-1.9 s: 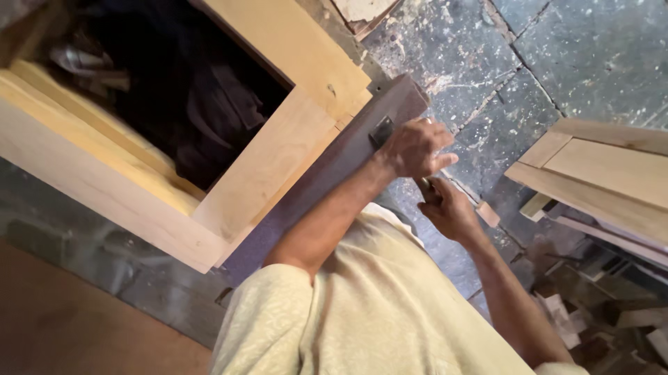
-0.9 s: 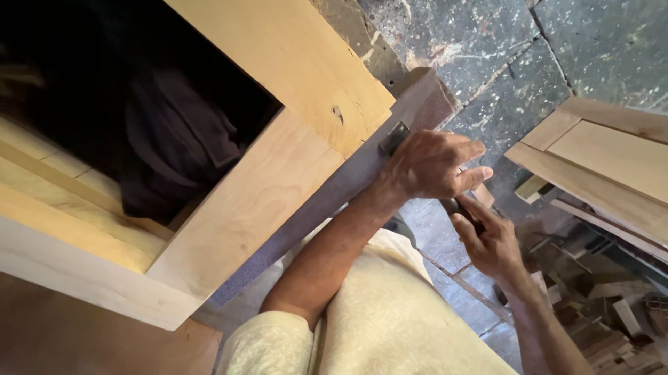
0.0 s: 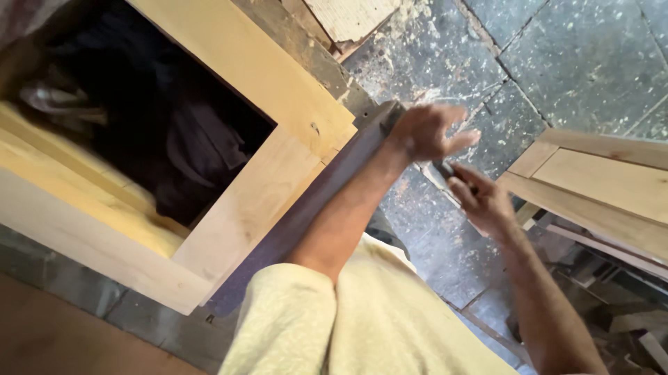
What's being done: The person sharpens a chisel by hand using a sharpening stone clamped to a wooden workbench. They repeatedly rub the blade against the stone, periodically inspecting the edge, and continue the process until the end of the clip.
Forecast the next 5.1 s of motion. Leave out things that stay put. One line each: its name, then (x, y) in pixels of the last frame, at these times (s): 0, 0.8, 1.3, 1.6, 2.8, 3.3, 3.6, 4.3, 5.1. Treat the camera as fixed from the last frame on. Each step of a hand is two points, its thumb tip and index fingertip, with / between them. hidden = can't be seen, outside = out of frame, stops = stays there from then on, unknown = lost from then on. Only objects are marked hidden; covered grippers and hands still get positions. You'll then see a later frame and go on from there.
wide steel chisel: (438, 165) (395, 212) (401, 204) (385, 229) (428, 167) (431, 164) (400, 212) (437, 175) (422, 185)
left hand: (465, 147)/(451, 133) (410, 181)/(400, 160) (422, 179)/(409, 164) (415, 182)/(407, 168) (461, 145)/(441, 133) (459, 139)/(441, 129) (422, 185)/(409, 166) (459, 151)/(441, 140) (444, 166)/(418, 161)
right hand: (454, 190)/(452, 175) (409, 225)/(404, 212) (418, 223)/(413, 208) (407, 238)/(404, 222) (442, 197)/(440, 183) (444, 183)/(445, 168) (417, 226)/(412, 210) (452, 196)/(446, 187) (441, 212)/(437, 199)

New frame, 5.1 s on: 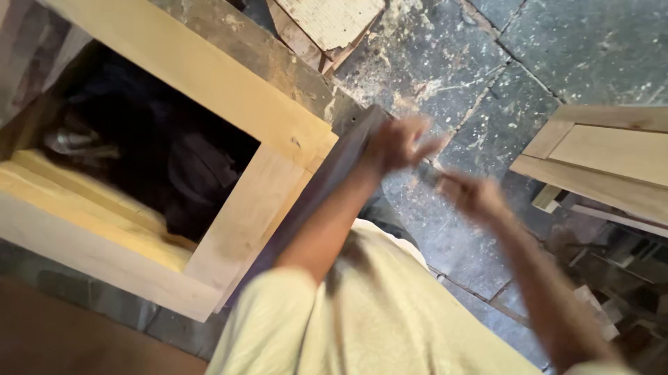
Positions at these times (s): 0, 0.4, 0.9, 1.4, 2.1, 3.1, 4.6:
wide steel chisel: (422, 171) (407, 201) (412, 186) (420, 167) (419, 181) (398, 216) (391, 217)
left hand: (437, 149)/(412, 148) (415, 175)/(402, 158) (419, 159)/(406, 146) (429, 141)/(414, 132) (426, 152)/(414, 141) (406, 186)/(399, 180) (407, 183)/(397, 167)
right hand: (446, 195)/(441, 182) (426, 222)/(421, 208) (433, 200)/(426, 190) (434, 188)/(432, 175) (426, 199)/(418, 186) (414, 236)/(415, 219) (412, 237)/(410, 219)

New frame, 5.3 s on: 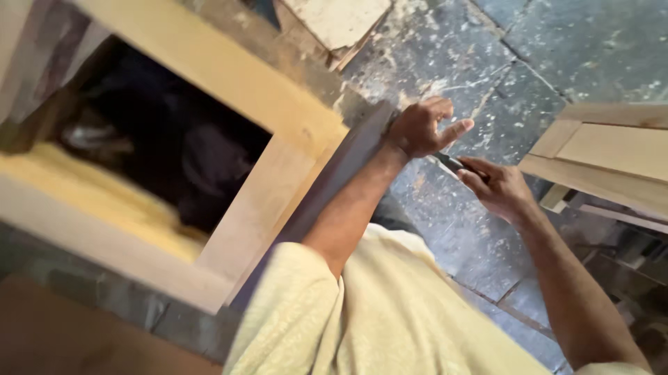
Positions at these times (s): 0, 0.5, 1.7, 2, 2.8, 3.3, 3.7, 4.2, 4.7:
wide steel chisel: (443, 158) (447, 152) (415, 198) (425, 184) (443, 147) (441, 154) (440, 157) (442, 149) (443, 156)
left hand: (459, 134)/(442, 126) (465, 133)/(448, 124) (429, 171)/(410, 162) (439, 158)/(422, 141) (464, 128)/(435, 131) (460, 134)/(432, 134) (457, 133)/(429, 132) (461, 125)/(430, 131) (465, 125)/(435, 128)
right hand: (463, 172)/(457, 163) (462, 176)/(459, 163) (430, 211)/(428, 196) (434, 203)/(429, 193) (462, 169)/(460, 156) (455, 175)/(453, 161) (463, 174)/(461, 161) (464, 167)/(460, 156) (460, 177)/(457, 164)

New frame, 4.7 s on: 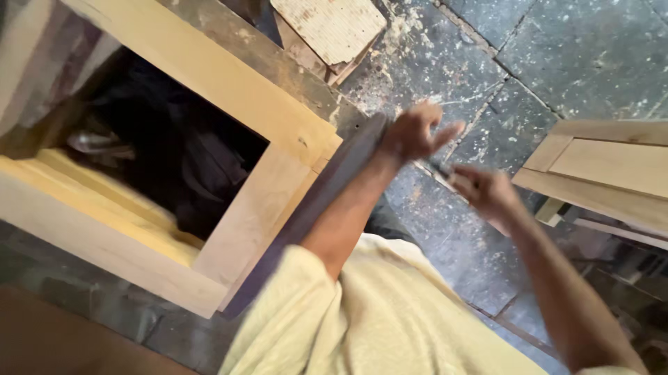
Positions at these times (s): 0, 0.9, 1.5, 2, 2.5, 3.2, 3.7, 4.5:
wide steel chisel: (434, 166) (441, 156) (459, 176) (477, 200) (490, 199) (495, 204) (489, 201) (454, 199)
left hand: (452, 134)/(425, 138) (454, 131)/(427, 133) (442, 84)/(446, 73) (487, 181)/(490, 162) (505, 193)/(505, 167) (516, 202)/(546, 180) (508, 198)/(530, 166) (440, 177)/(437, 162)
right hand: (452, 186)/(449, 174) (456, 180)/(452, 167) (449, 208)/(451, 190) (450, 231)/(448, 226) (455, 221)/(462, 225) (453, 220)/(457, 221) (453, 224)/(457, 223) (442, 226)/(441, 222)

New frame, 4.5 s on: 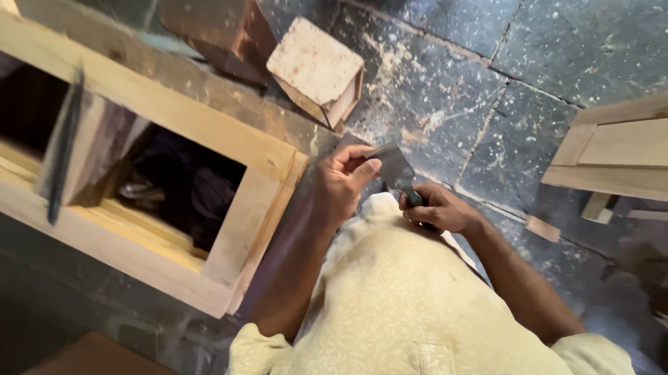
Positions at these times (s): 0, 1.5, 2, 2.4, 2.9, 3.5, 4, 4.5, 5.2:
wide steel chisel: (404, 183) (408, 186) (413, 184) (401, 201) (404, 191) (385, 240) (387, 225) (389, 221) (405, 192)
left hand: (375, 161)/(374, 151) (409, 153)/(407, 146) (407, 144)/(404, 139) (393, 171)/(387, 166) (405, 159)/(399, 156) (395, 177)/(387, 178) (390, 193)/(382, 187) (385, 186)/(380, 181) (404, 159)/(392, 161)
right hand: (407, 214)/(406, 210) (430, 204)/(429, 182) (434, 204)/(433, 182) (430, 228)/(423, 208) (430, 216)/(423, 202) (409, 248)/(403, 232) (413, 249)/(408, 232) (423, 246)/(415, 230) (433, 214)/(429, 200)

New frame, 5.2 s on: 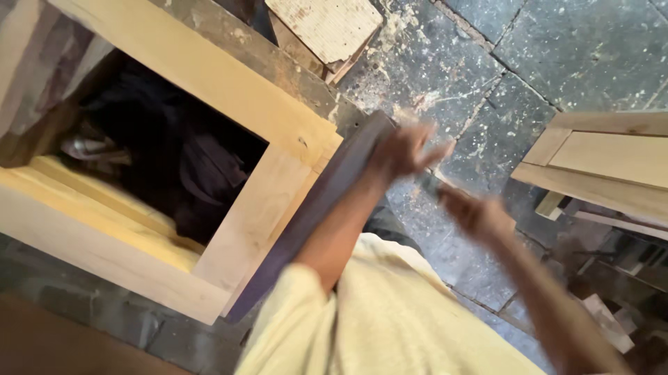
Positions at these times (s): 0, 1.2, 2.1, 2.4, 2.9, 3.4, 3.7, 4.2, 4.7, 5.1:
wide steel chisel: (426, 181) (423, 174) (416, 185) (394, 225) (390, 235) (391, 229) (422, 188) (408, 206) (396, 227) (426, 184)
left hand: (446, 150)/(425, 146) (440, 149)/(414, 150) (431, 154)/(409, 151) (412, 182)/(394, 177) (411, 186)/(397, 177) (402, 190)/(389, 179) (435, 154)/(414, 154) (419, 168)/(402, 169) (414, 180)/(397, 178) (442, 154)/(418, 152)
right hand: (446, 208)/(443, 190) (442, 202)/(439, 185) (435, 208)/(427, 188) (420, 245)/(414, 223) (416, 249)/(412, 226) (418, 240)/(414, 221) (436, 217)/(428, 197) (424, 235)/(417, 216) (418, 246)/(410, 223) (449, 210)/(442, 196)

